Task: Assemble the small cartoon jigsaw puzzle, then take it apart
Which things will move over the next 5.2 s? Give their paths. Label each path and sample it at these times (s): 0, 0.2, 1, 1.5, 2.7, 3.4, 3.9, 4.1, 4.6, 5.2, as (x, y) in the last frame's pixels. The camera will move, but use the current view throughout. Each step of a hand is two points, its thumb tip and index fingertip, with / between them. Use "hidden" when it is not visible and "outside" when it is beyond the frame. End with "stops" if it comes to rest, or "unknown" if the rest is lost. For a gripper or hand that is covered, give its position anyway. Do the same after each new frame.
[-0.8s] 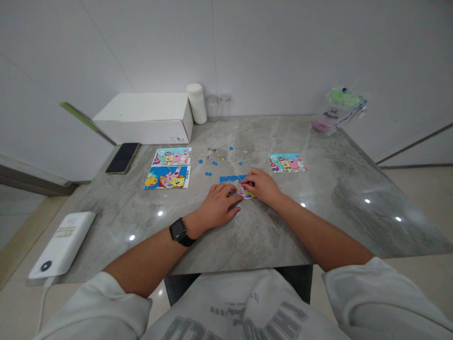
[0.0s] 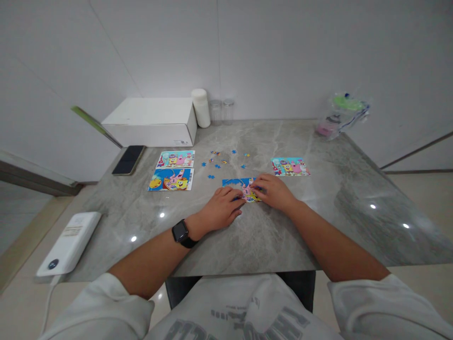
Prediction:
multicolored puzzle piece: (225, 163) (225, 163) (225, 163) (225, 163) (225, 163) (225, 161) (231, 166) (237, 175) (234, 189) (234, 193)
left hand: (241, 212)/(247, 203) (242, 211)/(247, 204) (226, 202)/(228, 186) (228, 201)/(230, 184) (200, 171)/(199, 163) (207, 175)/(210, 169) (212, 178)/(214, 174) (221, 187)/(222, 185) (228, 203)/(227, 199) (228, 202)/(230, 202)
right hand: (253, 190)/(250, 189) (251, 194)/(248, 193) (258, 196)/(253, 188) (257, 198)/(252, 189) (235, 163)/(232, 160) (226, 164)/(226, 161) (231, 166)/(230, 166) (237, 176)/(237, 177) (234, 191)/(236, 193) (235, 193)/(236, 194)

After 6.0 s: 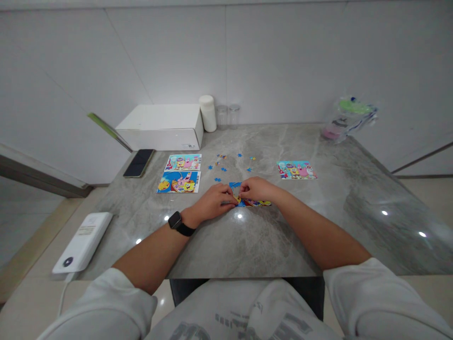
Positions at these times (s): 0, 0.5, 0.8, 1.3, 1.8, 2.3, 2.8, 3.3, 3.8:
blue puzzle piece: (217, 180) (217, 180) (217, 180) (217, 180) (217, 180) (217, 180) (218, 181) (229, 184) (235, 181)
left hand: (236, 206)/(240, 206) (235, 205)/(241, 204) (236, 205)/(241, 204) (229, 192)/(233, 193) (221, 185)/(223, 182) (213, 182)/(215, 174) (215, 182)/(215, 180) (225, 186)/(226, 184) (223, 181)/(226, 179)
right hand: (241, 196)/(242, 197) (240, 196)/(242, 197) (241, 196)/(241, 197) (246, 181)/(246, 183) (252, 169)/(251, 170) (253, 168)/(251, 169) (252, 168)/(251, 170) (233, 185)/(233, 185) (234, 184)/(235, 187)

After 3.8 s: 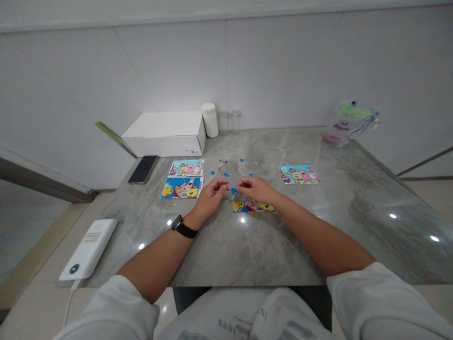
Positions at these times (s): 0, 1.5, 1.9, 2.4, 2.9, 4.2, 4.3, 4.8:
blue puzzle piece: (237, 187) (238, 191) (239, 190) (239, 190) (239, 186) (247, 182) (249, 181) (251, 184)
left hand: (226, 186)/(228, 185) (232, 200)/(233, 198) (234, 203)/(235, 201) (234, 203)/(236, 201) (233, 203)/(236, 201) (232, 200)/(236, 200) stops
right hand: (236, 190)/(237, 192) (240, 193)/(238, 193) (239, 193)/(238, 192) (240, 190)/(237, 190) (240, 188)/(236, 187) (250, 180)/(247, 180) (252, 179)/(249, 178) (252, 184)/(250, 185)

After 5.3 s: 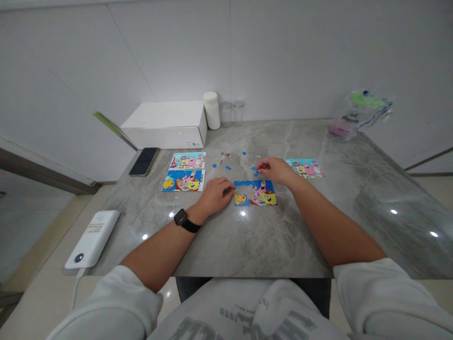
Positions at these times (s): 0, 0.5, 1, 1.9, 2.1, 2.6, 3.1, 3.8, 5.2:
blue puzzle piece: (214, 165) (214, 165) (214, 165) (211, 165) (213, 165) (233, 168) (244, 180) (240, 184) (240, 187)
left hand: (233, 192)/(236, 191) (232, 191)/(235, 190) (232, 190)/(235, 190) (225, 184)/(224, 183) (227, 184)/(226, 183) (227, 188)/(229, 185) (234, 194)/(236, 191) stops
right hand: (260, 172)/(256, 171) (262, 170)/(260, 170) (261, 167)/(259, 166) (216, 166)/(211, 167) (218, 168)/(215, 168) (236, 170)/(232, 169) (248, 181)/(244, 180) (242, 185)/(239, 186) (244, 179)/(242, 179)

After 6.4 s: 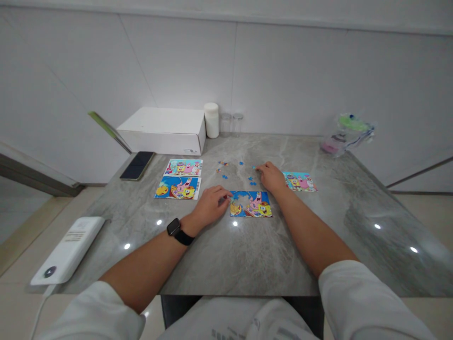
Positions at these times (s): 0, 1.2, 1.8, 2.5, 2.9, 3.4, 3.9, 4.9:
yellow and blue puzzle piece: (256, 168) (263, 177) (245, 187) (237, 199) stops
left hand: (228, 199)/(232, 198) (229, 199)/(232, 196) (229, 201)/(233, 197) (233, 210)/(233, 203) (233, 211)/(233, 204) (233, 210)/(235, 204) stops
right hand: (263, 172)/(257, 170) (265, 182)/(261, 180) (248, 189)/(244, 189) (238, 201)/(237, 201) (238, 199)/(237, 201) (238, 199)/(237, 200) (238, 200)/(236, 200) (241, 193)/(239, 194)

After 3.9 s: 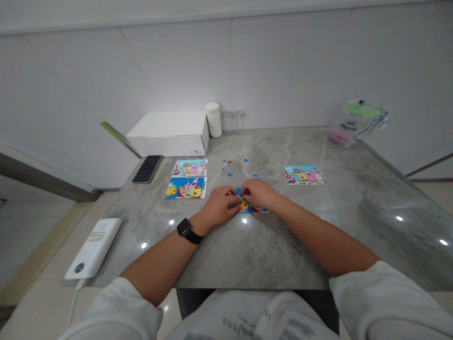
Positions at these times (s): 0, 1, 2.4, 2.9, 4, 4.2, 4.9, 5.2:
blue puzzle piece: (256, 176) (256, 176) (256, 176) (256, 176) (256, 175) (257, 172) (251, 168) (252, 166)
left hand: (240, 208)/(242, 204) (239, 207)/(242, 204) (239, 208)/(239, 195) (235, 192)/(235, 187) (221, 180)/(224, 176) (221, 180)/(223, 176) (222, 180)/(223, 175) (243, 170)/(242, 169)
right hand: (244, 196)/(243, 196) (247, 190)/(245, 191) (272, 206)/(267, 199) (270, 186)/(266, 183) (259, 176)/(255, 174) (260, 173)/(256, 172) (250, 169)/(253, 167) (252, 168)/(255, 166)

